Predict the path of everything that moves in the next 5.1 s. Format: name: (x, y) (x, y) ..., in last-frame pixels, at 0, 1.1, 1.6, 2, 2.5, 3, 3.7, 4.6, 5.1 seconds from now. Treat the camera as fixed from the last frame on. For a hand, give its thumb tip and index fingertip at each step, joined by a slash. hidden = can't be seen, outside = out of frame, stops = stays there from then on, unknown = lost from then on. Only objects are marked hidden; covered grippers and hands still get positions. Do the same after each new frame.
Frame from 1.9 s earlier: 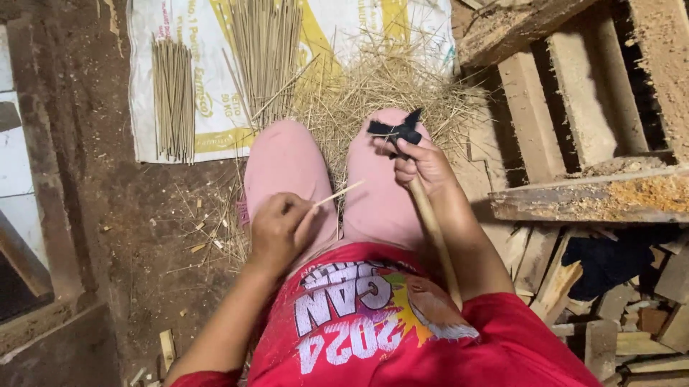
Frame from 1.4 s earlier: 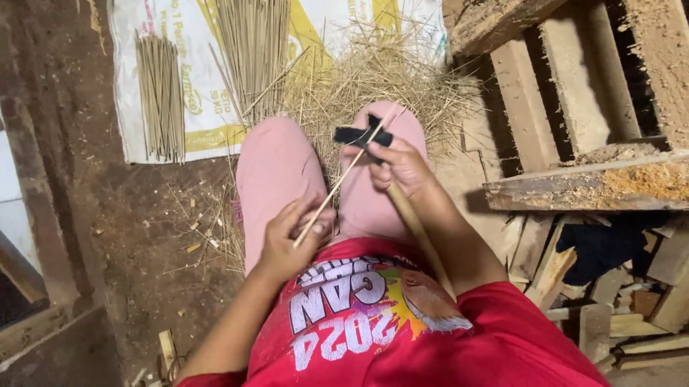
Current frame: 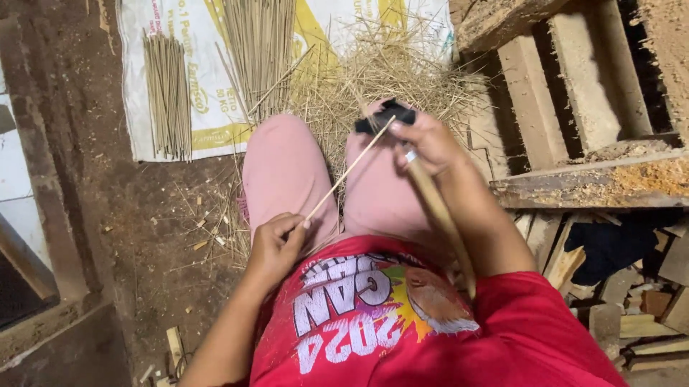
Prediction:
knife with long wooden handle: (431, 198) (428, 186) (388, 217) (414, 191) (339, 148) (298, 161) (329, 118) (361, 144) (373, 189)
thin bamboo stick: (349, 170) (341, 164) (341, 153) (312, 179) (122, 121) (166, 99) hidden hidden hidden
thin bamboo stick: hidden hidden hidden hidden hidden hidden (228, 70) (290, 104) (312, 130)
left hand: (306, 224)/(313, 224) (306, 212)/(306, 210) (301, 206)/(301, 206) (266, 236)/(266, 233) (142, 178)/(137, 169) (178, 133)/(174, 132) (232, 107)/(224, 95) (236, 161)/(246, 164) (278, 195)/(281, 190)
right hand: (385, 121)/(381, 115) (383, 119)/(378, 103) (342, 166)/(336, 159) (380, 122)/(378, 104) (283, 76)/(281, 75) (240, 121)/(240, 121) (286, 50)/(283, 48) (320, 66)/(322, 67) (316, 131)/(323, 131)

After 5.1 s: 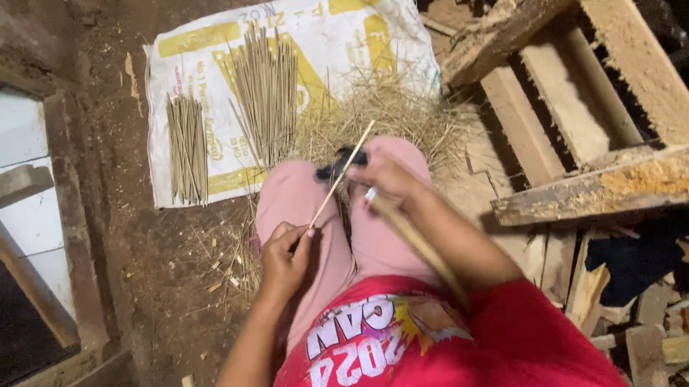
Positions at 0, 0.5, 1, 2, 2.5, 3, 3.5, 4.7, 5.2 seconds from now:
knife with long wooden handle: (401, 226) (397, 253) (392, 264) (393, 262) (395, 262) (396, 261) (391, 250) (396, 252) (394, 242)
thin bamboo stick: (341, 175) (347, 184) (352, 182) (349, 184) (348, 187) (348, 196) (336, 207) (252, 241) (329, 199)
left hand: (311, 235)/(314, 231) (317, 241)/(321, 239) (323, 238)/(330, 241) (321, 241)/(330, 234) (321, 241)/(337, 235) (318, 247)/(334, 242) (322, 236)/(328, 231) (281, 215)/(277, 216) (309, 233)/(308, 227)
right hand: (346, 176)/(352, 175) (341, 205)/(338, 199) (342, 217)/(340, 210) (342, 217)/(336, 212) (340, 211)/(344, 216) (344, 219)/(340, 217) (343, 204)/(339, 200) (360, 183)/(343, 188) (348, 189)/(346, 189)

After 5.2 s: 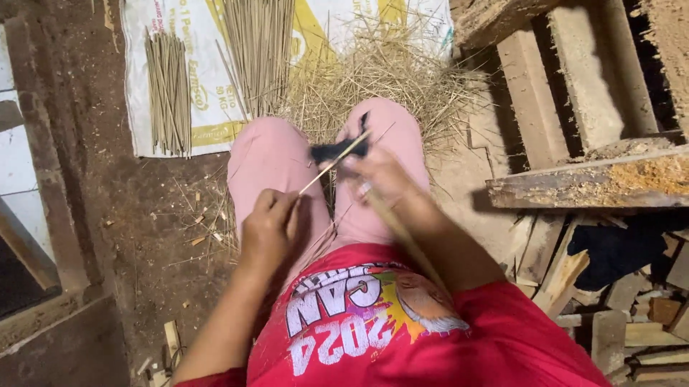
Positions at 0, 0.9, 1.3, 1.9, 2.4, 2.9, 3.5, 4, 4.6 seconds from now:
knife with long wooden handle: (392, 220) (396, 226) (411, 214) (401, 213) (412, 208) (397, 226) (393, 226) (409, 211) (404, 191)
thin bamboo stick: (325, 171) (340, 175) (343, 177) (339, 180) (337, 187) (331, 191) (319, 198) (339, 163) (306, 184)
left hand: (302, 207)/(301, 199) (311, 221)/(316, 217) (311, 226)/(320, 216) (308, 230)/(321, 217) (307, 235)/(324, 224) (304, 232)/(315, 225) (305, 223)/(305, 220) (291, 230)/(294, 224) (248, 244)/(254, 238)
right hand: (346, 161)/(344, 160) (346, 167)/(350, 163) (353, 146)/(354, 135) (354, 165)/(349, 154) (365, 148)/(364, 146) (350, 172)/(349, 173) (347, 171)/(345, 164) (364, 149)/(363, 136) (373, 124)/(363, 122)

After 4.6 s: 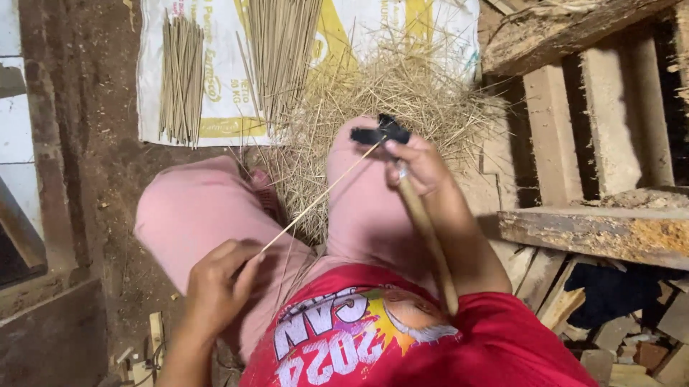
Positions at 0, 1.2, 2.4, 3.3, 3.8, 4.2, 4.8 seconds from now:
knife with long wooden handle: (420, 215) (300, 160) (447, 184) (369, 249) (370, 254) (443, 218) (414, 225)
thin bamboo stick: (320, 199) (205, 97) hidden hidden hidden hidden hidden
thin bamboo stick: (247, 72) (247, 72) (206, 126) (342, 169) (349, 166) (325, 193) (341, 184)
left hand: (255, 259)/(261, 253) (214, 131)/(208, 131) (236, 155)/(240, 157) (298, 206)/(299, 204) (301, 212)/(304, 210) (293, 223)/(298, 219) (298, 222)/(300, 215)
right hand: (395, 142)/(384, 138) (260, 100)/(260, 103) (447, 90)/(444, 80) (324, 186)/(323, 171) (331, 187)/(333, 185) (423, 120)/(424, 113) (369, 148)/(366, 133)

